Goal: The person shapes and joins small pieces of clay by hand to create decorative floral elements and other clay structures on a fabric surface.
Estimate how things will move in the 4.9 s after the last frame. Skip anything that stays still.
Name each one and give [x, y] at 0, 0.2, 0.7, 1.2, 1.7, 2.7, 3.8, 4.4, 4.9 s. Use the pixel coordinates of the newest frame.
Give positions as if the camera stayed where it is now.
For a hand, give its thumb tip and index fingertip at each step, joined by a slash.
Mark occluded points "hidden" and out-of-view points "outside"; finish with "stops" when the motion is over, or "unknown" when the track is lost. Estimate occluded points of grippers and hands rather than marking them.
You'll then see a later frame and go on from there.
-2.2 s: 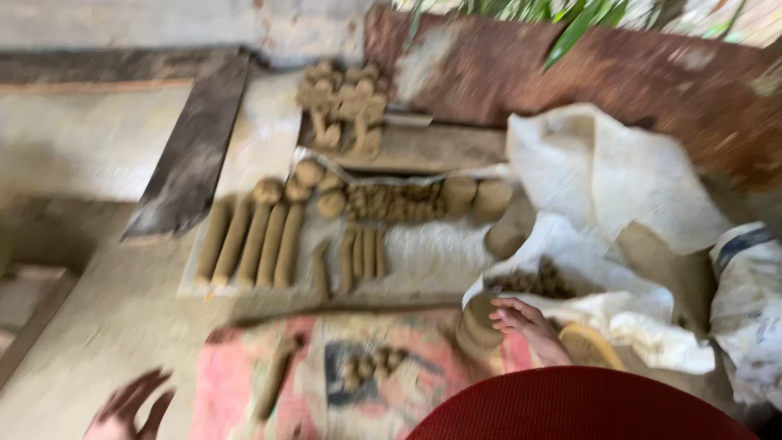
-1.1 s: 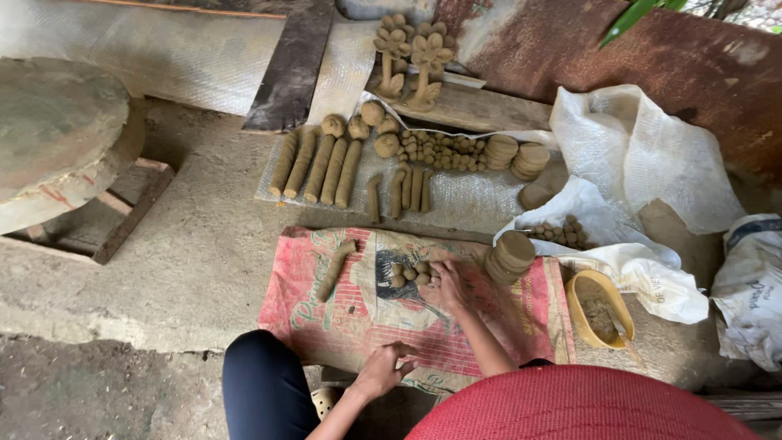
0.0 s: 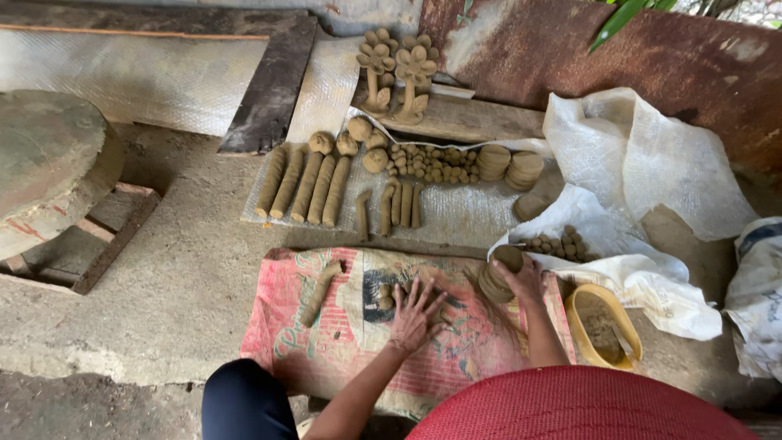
round clay disc: [507, 258] [507, 252] [510, 251] [516, 257] [439, 305] [426, 312] [433, 304] [428, 308] [433, 312]
left hand: [450, 326]/[447, 291] [442, 300]/[436, 276] [407, 292]/[404, 274] [399, 290]/[391, 271] [409, 288]/[400, 268] [411, 348]/[412, 327] [420, 333]/[400, 299] [426, 328]/[405, 300] [423, 332]/[413, 296]
right hand: [492, 262]/[527, 245] [488, 261]/[525, 240] [493, 265]/[531, 238] [496, 272]/[531, 238] [431, 335]/[445, 281] [454, 319]/[430, 282] [440, 311]/[439, 297] [430, 309]/[431, 284] [441, 316]/[458, 317]

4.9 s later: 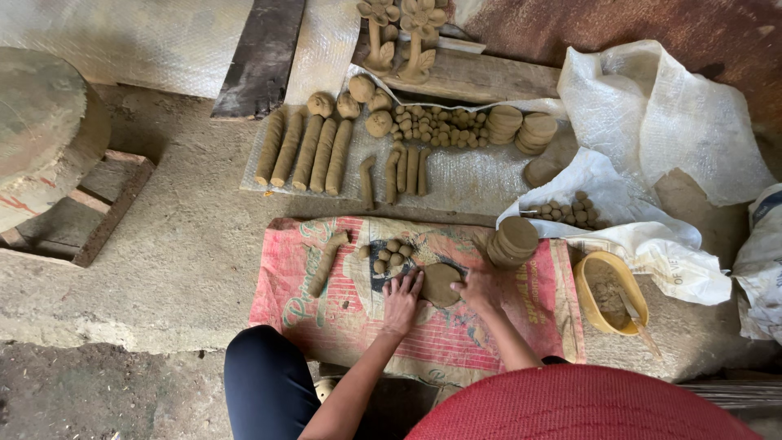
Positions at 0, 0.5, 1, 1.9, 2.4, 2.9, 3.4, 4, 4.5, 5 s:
right hand: [448, 289]/[465, 290] [441, 279]/[435, 257] [445, 274]/[440, 264] [432, 273]/[430, 252] [441, 271]/[436, 260] [444, 288]/[446, 262] [450, 275]/[447, 266] [438, 270]/[439, 252] [440, 273]/[439, 261] [462, 267]/[442, 254]

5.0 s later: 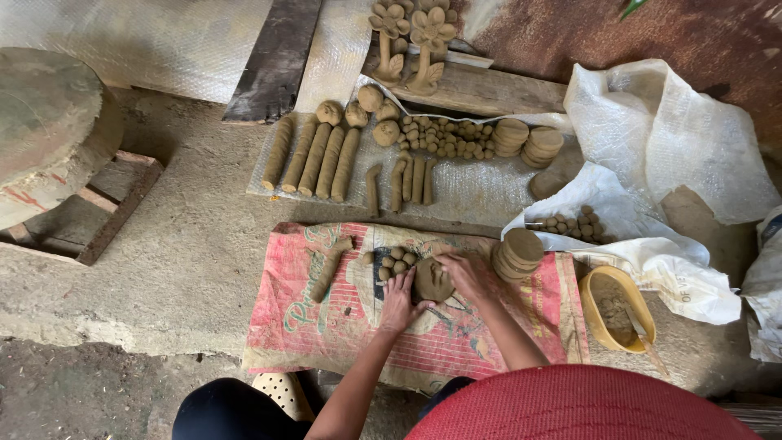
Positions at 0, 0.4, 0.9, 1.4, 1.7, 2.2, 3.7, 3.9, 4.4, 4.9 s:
right hand: [464, 272]/[444, 259] [434, 285]/[454, 259] [447, 280]/[456, 259] [448, 269]/[460, 258] [430, 279]/[442, 248] [447, 273]/[444, 252] [442, 265]/[444, 251] [446, 265]/[451, 253] [440, 269]/[444, 255] [453, 252]/[458, 245]

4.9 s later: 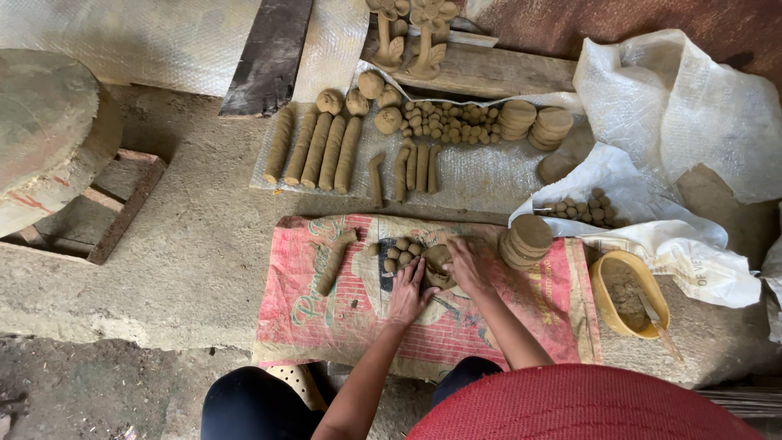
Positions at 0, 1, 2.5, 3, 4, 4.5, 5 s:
right hand: [457, 246]/[462, 238] [449, 256]/[455, 243] [456, 288]/[451, 242] [449, 295]/[461, 242] [441, 273]/[439, 243] [447, 261]/[450, 244] [461, 272]/[471, 254]

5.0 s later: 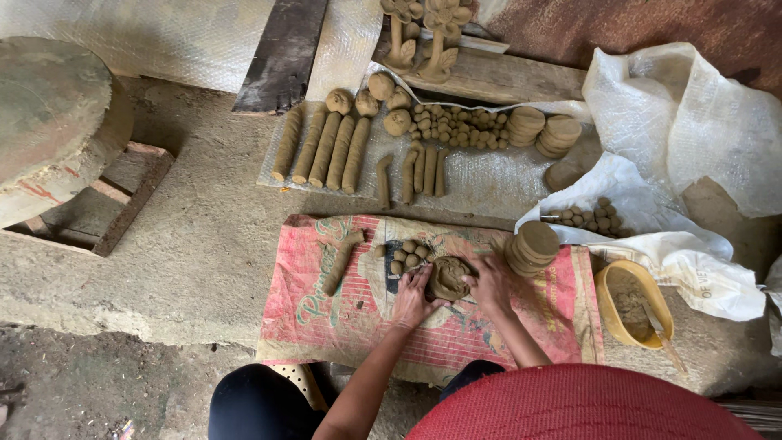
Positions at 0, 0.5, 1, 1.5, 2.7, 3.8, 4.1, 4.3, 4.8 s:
round clay disc: [450, 277] [450, 280] [447, 280] [448, 279] [448, 279] [478, 256] [500, 252] [528, 242] [534, 241]
left hand: [451, 308]/[427, 263] [450, 308]/[427, 262] [449, 307]/[426, 258] [450, 304]/[428, 258] [449, 305]/[428, 259] [359, 264]/[334, 246] [360, 260]/[327, 239] [367, 256]/[335, 236] [430, 284]/[407, 253]
right hand: [467, 279]/[478, 261] [454, 274]/[452, 259] [459, 275]/[458, 257] [448, 270]/[449, 258] [450, 272]/[449, 258] [483, 251]/[485, 236] [501, 245]/[503, 229] [536, 236]/[542, 223] [435, 252]/[429, 240]

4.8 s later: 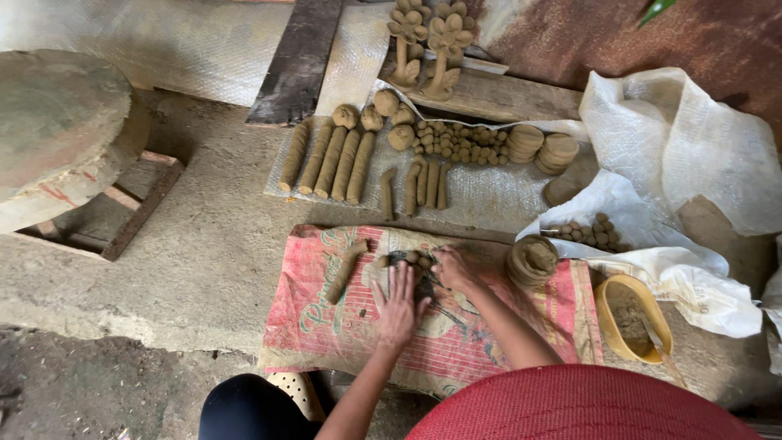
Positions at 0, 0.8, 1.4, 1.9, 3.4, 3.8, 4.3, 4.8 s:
small clay ball: [435, 269] [417, 280] hidden hidden [455, 294] [453, 294] [437, 298] [439, 292]
left hand: [432, 296]/[410, 265] [409, 276]/[420, 272] [408, 286]/[429, 271] [429, 283]/[454, 271] [461, 302]/[456, 281] [443, 315]/[441, 298] stops
right hand: [436, 265]/[431, 252] [418, 287]/[416, 275] [395, 307]/[414, 251] [424, 277]/[443, 231] [459, 303]/[457, 296] [452, 299]/[457, 286] [447, 302]/[448, 299] [450, 298]/[449, 291]

